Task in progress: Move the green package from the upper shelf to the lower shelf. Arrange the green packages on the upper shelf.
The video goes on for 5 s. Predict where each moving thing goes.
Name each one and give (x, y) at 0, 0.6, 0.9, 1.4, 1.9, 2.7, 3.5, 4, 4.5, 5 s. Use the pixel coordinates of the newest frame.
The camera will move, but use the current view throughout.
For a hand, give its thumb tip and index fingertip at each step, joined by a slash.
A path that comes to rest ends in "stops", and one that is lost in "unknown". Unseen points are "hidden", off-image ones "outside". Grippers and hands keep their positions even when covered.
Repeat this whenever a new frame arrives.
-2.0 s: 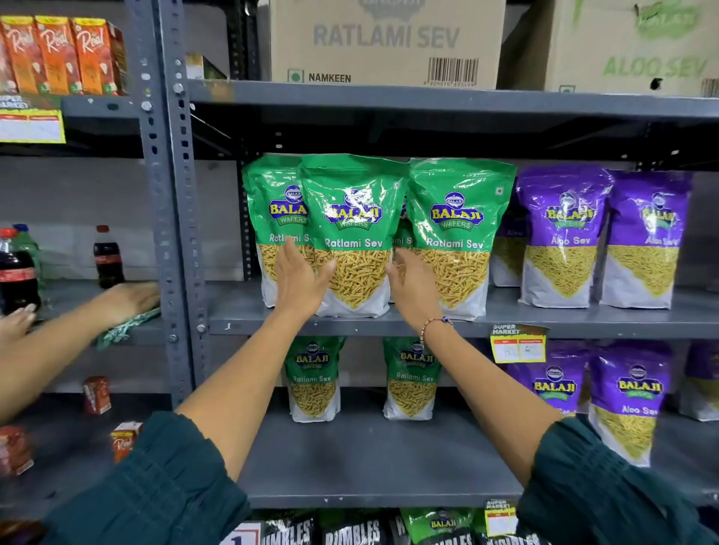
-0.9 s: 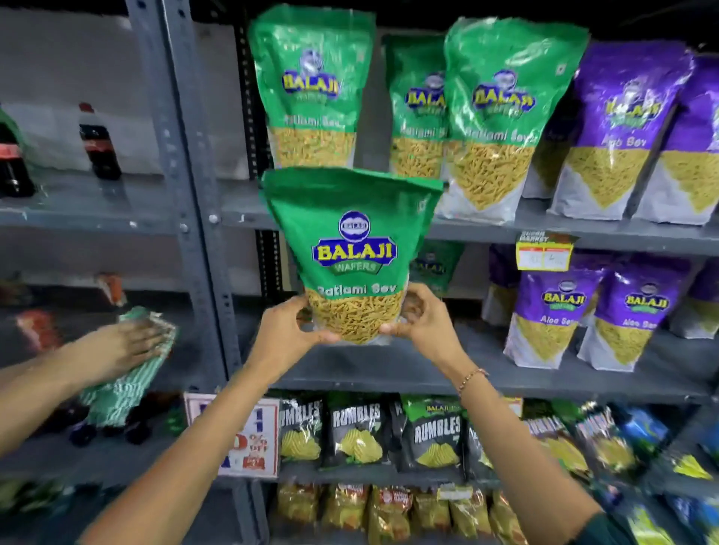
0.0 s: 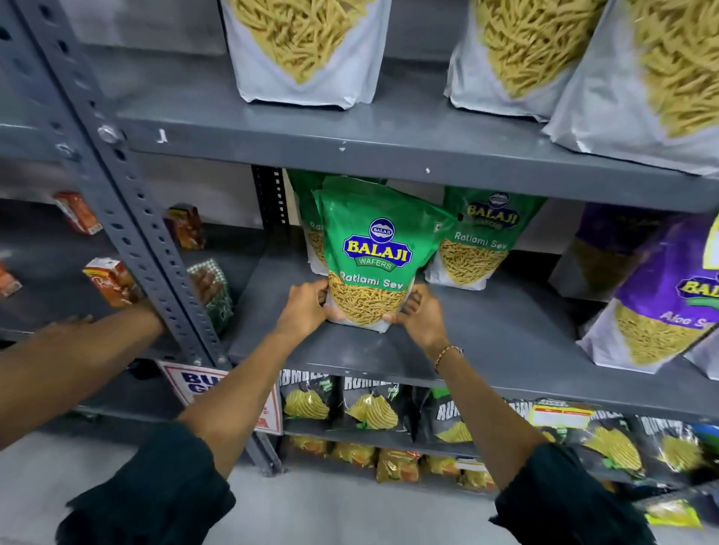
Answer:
green Balaji Ratlami Sev package: (652, 79) (652, 79) (652, 79) outside outside (501, 323) (501, 272) (514, 289) stops
green Balaji Ratlami Sev package: (519, 56) (519, 56) (519, 56) (519, 56) (519, 56) (519, 56) (519, 56) (519, 56) outside outside
left hand: (336, 317)/(337, 292) (339, 315)/(342, 318) (425, 259)/(427, 258) (659, 32)/(594, 41) (684, 68)/(603, 38) (452, 414)/(431, 371) (471, 317)/(456, 296) (481, 280)/(483, 288) outside (525, 64)/(480, 54)
right hand: (380, 319)/(400, 296) (394, 322)/(395, 315) (453, 275)/(450, 266) outside outside (519, 437)/(530, 385) (514, 339)/(523, 315) (510, 317)/(513, 315) outside (562, 66)/(589, 32)

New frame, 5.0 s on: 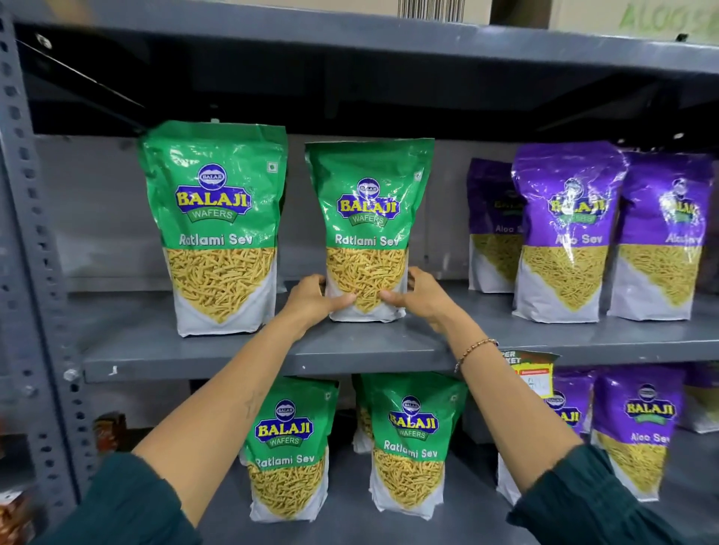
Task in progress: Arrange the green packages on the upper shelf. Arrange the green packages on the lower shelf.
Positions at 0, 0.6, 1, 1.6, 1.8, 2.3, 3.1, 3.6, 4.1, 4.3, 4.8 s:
green Balaji Ratlami Sev package: (289, 447) (289, 447) (289, 447) (289, 447) (289, 447) (289, 447) (289, 447) (290, 431) (269, 435) (248, 439) (244, 441)
green Balaji Ratlami Sev package: (368, 229) (383, 228) (379, 227) (377, 305) stops
green Balaji Ratlami Sev package: (218, 229) (218, 229) (218, 229) (221, 227) (222, 225) (226, 226) (228, 314) stops
left hand: (358, 296)/(338, 289) (370, 297)/(347, 289) (365, 296)/(337, 281) (218, 318)/(203, 292) (216, 315)/(200, 288) (218, 310)/(205, 287) (217, 397)/(226, 396) (266, 514)/(243, 467) (254, 522)/(244, 483) (238, 527)/(228, 487) (242, 534)/(235, 544)
right hand: (377, 296)/(388, 278) (396, 296)/(400, 278) (398, 300)/(419, 273) (238, 313)/(278, 280) (236, 307)/(270, 283) (234, 306)/(263, 283) (270, 400)/(262, 394) (313, 519)/(344, 479) (282, 514)/(303, 478) (265, 516)/(286, 480) (314, 529)/(323, 509)

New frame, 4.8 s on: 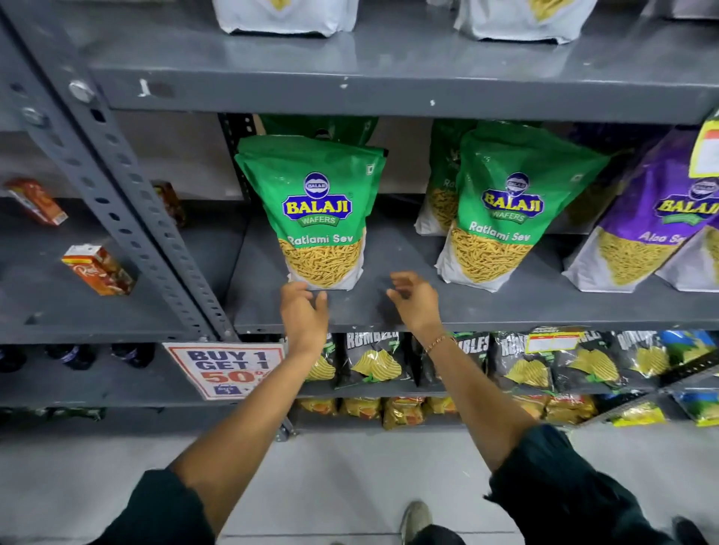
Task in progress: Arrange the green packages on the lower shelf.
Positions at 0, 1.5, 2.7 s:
green Balaji Ratlami Sev package: (508, 208) (487, 206) (491, 207)
left hand: (324, 293)/(319, 299) (459, 279)/(428, 255) (316, 288)/(298, 256)
right hand: (388, 293)/(394, 278) (484, 276)/(483, 253) (340, 284)/(353, 260)

